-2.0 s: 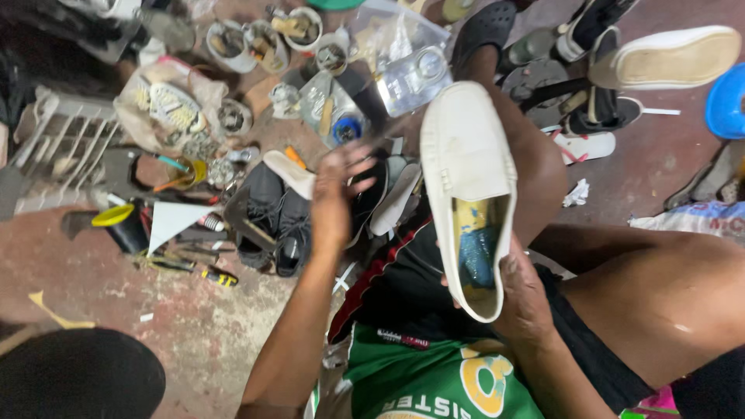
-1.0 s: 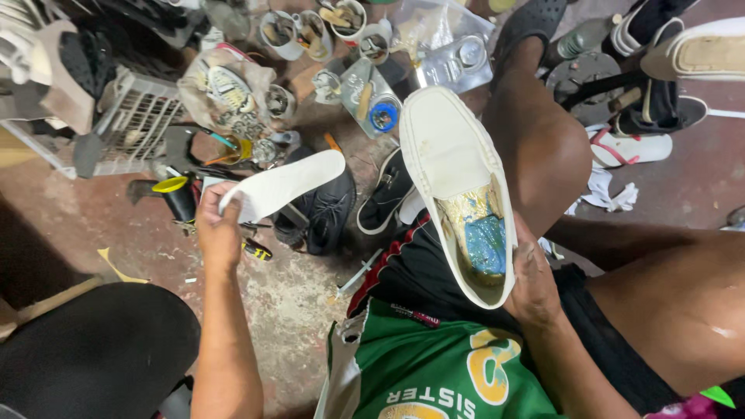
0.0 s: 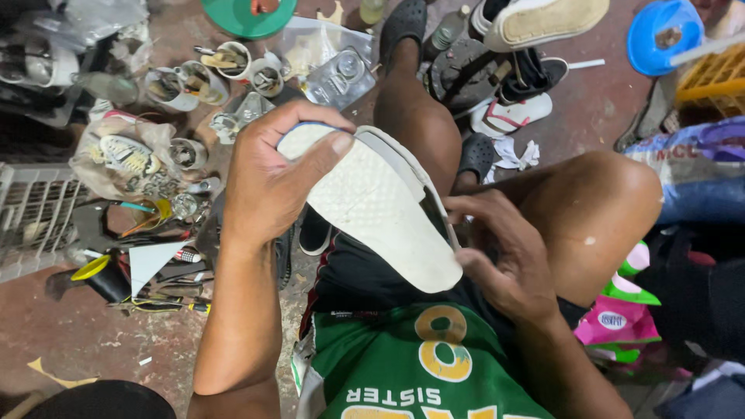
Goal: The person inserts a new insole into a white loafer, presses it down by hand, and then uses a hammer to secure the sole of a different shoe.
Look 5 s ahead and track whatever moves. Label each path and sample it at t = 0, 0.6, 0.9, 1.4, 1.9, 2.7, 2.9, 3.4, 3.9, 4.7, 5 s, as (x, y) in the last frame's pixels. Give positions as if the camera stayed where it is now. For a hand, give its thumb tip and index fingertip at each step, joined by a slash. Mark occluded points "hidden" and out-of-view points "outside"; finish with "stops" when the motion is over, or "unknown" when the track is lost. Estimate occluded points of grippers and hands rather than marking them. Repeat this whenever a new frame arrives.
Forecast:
white loafer: (421, 184) (383, 203) (395, 217) (398, 198) (383, 205) (371, 186) (374, 188) (378, 185) (386, 181) (392, 191) (397, 189)
white insole with blue underside: (372, 204) (429, 171) (422, 201) (422, 198) (403, 197) (398, 174) (401, 174) (413, 186) (400, 205) (402, 216) (402, 220)
left hand: (347, 140)/(345, 130) (340, 177)/(363, 188) (375, 159)/(388, 146) (388, 132)/(400, 122) (371, 128)/(385, 129) (376, 258)/(349, 188) (380, 258)/(352, 187) (384, 259)/(356, 189) (388, 260)/(356, 191) (399, 256)/(346, 191) (405, 255)/(351, 189)
right hand: (460, 249)/(457, 214) (444, 239)/(448, 232) (440, 259)/(447, 253) (435, 229)/(450, 232) (423, 229)/(439, 231) (416, 212)/(412, 213) (417, 213)/(417, 213) (425, 219)/(423, 210) (419, 224)/(420, 211) (417, 229)/(428, 223) (418, 223)/(422, 204)

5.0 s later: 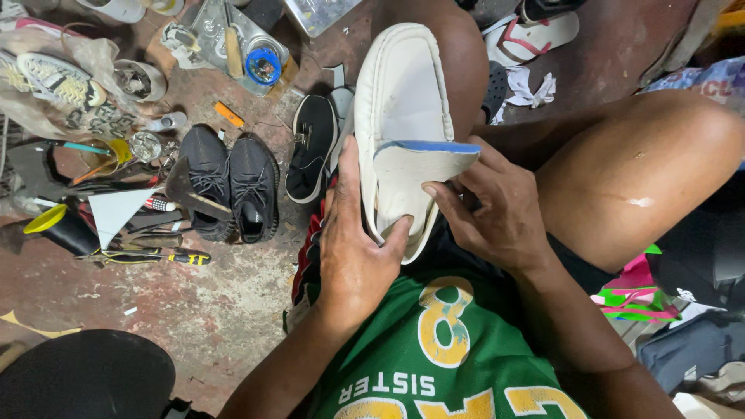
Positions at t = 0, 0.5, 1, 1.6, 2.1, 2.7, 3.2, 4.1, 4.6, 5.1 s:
white loafer: (403, 140) (403, 126) (409, 125) (423, 141) (408, 149) (407, 141) (409, 146) (407, 143) (406, 145) (406, 150)
white insole with blue underside: (410, 182) (415, 150) (425, 164) (432, 187) (420, 185) (438, 223) (433, 221) (413, 196) (415, 205) (417, 203)
left hand: (410, 221)/(343, 140) (396, 202)/(337, 125) (403, 198)/(352, 119) (396, 228)/(352, 141) (402, 229)/(355, 152) (400, 206)/(362, 135) (390, 195)/(360, 133) (385, 159)/(372, 134) (384, 162)/(368, 116) (385, 174)/(362, 98)
right hand: (428, 185)/(435, 160) (436, 197)/(473, 137) (441, 210)/(443, 178) (431, 226)/(443, 159) (438, 228)/(443, 158) (450, 219)/(476, 189) (444, 220)/(464, 210) (429, 201)/(428, 185) (426, 209)/(422, 176) (426, 202)/(424, 163)

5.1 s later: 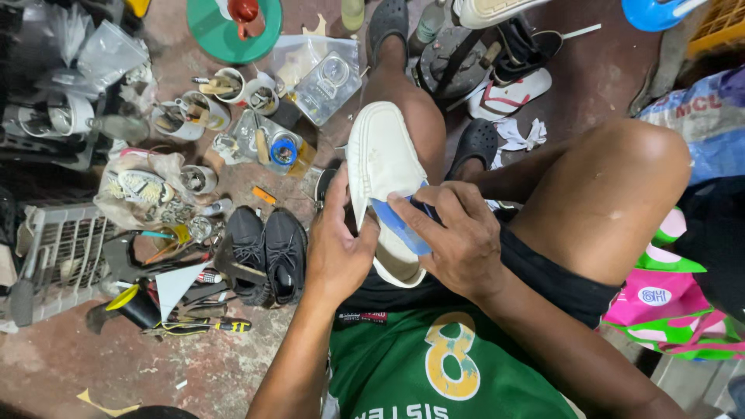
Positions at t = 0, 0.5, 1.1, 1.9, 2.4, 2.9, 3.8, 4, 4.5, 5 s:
white loafer: (388, 192) (386, 193) (386, 202) (388, 196) (402, 216) (410, 214) (412, 207) (412, 207) (412, 206) (409, 200)
white insole with blue underside: (399, 229) (398, 225) (396, 230) (403, 229) (435, 218) (442, 218) (415, 204) (420, 205) (417, 237) (411, 227)
left hand: (373, 213)/(346, 160) (373, 207)/(340, 162) (373, 207)/(346, 164) (380, 211)/(347, 162) (421, 250)/(361, 174) (398, 238)/(402, 195) (372, 203)/(388, 183) (384, 212)/(395, 183) (403, 201)/(400, 187) (404, 201)/(405, 175)
right hand: (407, 227)/(392, 195) (410, 227)/(399, 203) (409, 233)/(393, 204) (416, 232)/(394, 204) (454, 198)/(436, 189) (476, 206)/(468, 193) (443, 168)/(451, 172) (450, 179)/(454, 177) (435, 233)/(440, 230) (428, 204)/(437, 204)

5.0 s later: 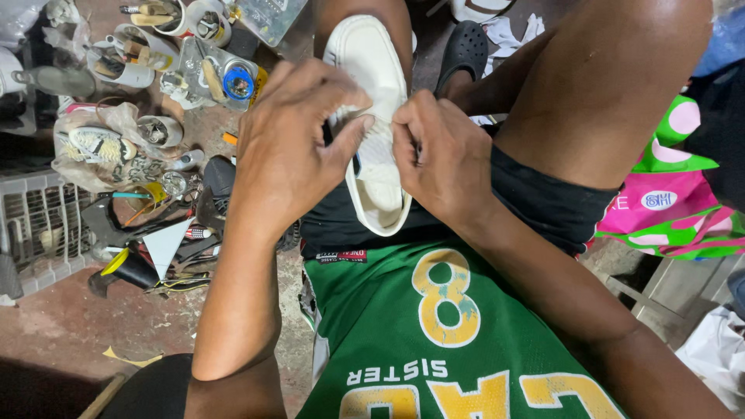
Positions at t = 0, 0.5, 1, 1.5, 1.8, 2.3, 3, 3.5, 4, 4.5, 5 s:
white loafer: (371, 125) (367, 126) (374, 122) (365, 118) (362, 113) (361, 123) (360, 125) (355, 124) (369, 129) (366, 129) (372, 126)
white insole with blue underside: (377, 157) (380, 164) (381, 156) (381, 161) (373, 155) (369, 161) (368, 165) (362, 165) (371, 177) (358, 177) (362, 173)
left hand: (364, 125)/(359, 91) (381, 160)/(304, 77) (389, 164)/(325, 89) (376, 153)/(364, 151) (369, 139)/(356, 142) (379, 163)/(367, 140) (370, 149)/(361, 130) (358, 149)/(358, 133) (361, 152)/(349, 128) (348, 155)/(342, 129) (356, 150)/(353, 127)
right hand: (397, 128)/(406, 126) (384, 130)/(409, 85) (386, 114)/(405, 76) (374, 123)/(380, 115) (371, 124)/(381, 115) (366, 117)/(374, 110) (367, 134)/(378, 123) (371, 140)/(378, 130) (374, 34)/(341, 50) (396, 42)/(360, 50) (401, 41)/(366, 47)

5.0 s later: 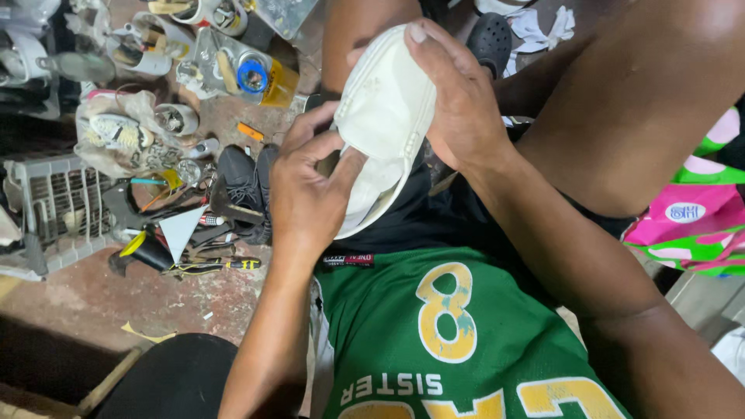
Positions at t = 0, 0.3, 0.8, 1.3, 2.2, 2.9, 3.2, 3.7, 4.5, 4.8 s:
white loafer: (382, 130) (384, 135) (390, 140) (385, 134) (392, 157) (384, 167) (384, 173) (347, 149) (350, 157) (350, 154)
white insole with blue underside: (370, 178) (372, 186) (378, 193) (378, 186) (389, 211) (385, 219) (385, 221) (365, 193) (371, 204) (370, 202)
left hand: (364, 154)/(362, 131) (364, 152)/(356, 126) (377, 158)/(374, 123) (364, 141)/(362, 107) (401, 183)/(381, 150) (380, 164)/(374, 148) (379, 156)/(375, 140) (334, 143)/(331, 119) (376, 177)/(335, 126) (370, 174)/(334, 124)
right hand: (415, 44)/(378, 48) (411, 45)/(383, 53) (430, 51)/(400, 65) (426, 69)/(394, 77) (402, 44)/(372, 65) (378, 80)/(361, 99) (381, 90)/(370, 109) (392, 205)/(394, 79) (379, 182)/(377, 106) (381, 180)/(374, 111)

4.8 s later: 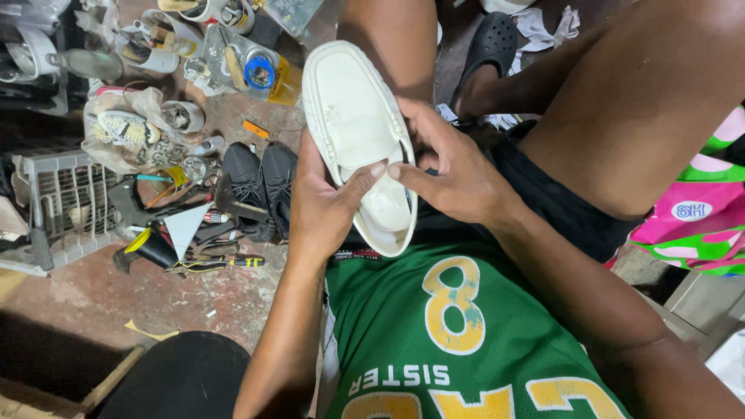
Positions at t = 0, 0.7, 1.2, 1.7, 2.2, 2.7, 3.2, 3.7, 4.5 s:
white loafer: (360, 148) (361, 150) (374, 151) (371, 141) (368, 131) (368, 127) (369, 128) (362, 158) (393, 162)
white insole with blue underside: (380, 196) (380, 194) (391, 204) (384, 186) (382, 178) (384, 168) (401, 168) (390, 185) (410, 186)
left hand: (379, 168)/(344, 118) (365, 159)/(342, 121) (381, 186)/(347, 127) (365, 207)/(306, 120) (349, 177)/(297, 93) (359, 172)/(301, 104) (364, 191)/(330, 124) (278, 119)/(319, 91) (308, 104)/(359, 80)
right hand: (390, 174)/(384, 104) (389, 171)/(386, 115) (392, 191)/(388, 111) (393, 148)/(391, 100) (405, 146)/(378, 91) (421, 146)/(426, 97) (408, 162)/(416, 145) (393, 172)/(389, 149) (414, 173)/(403, 171)

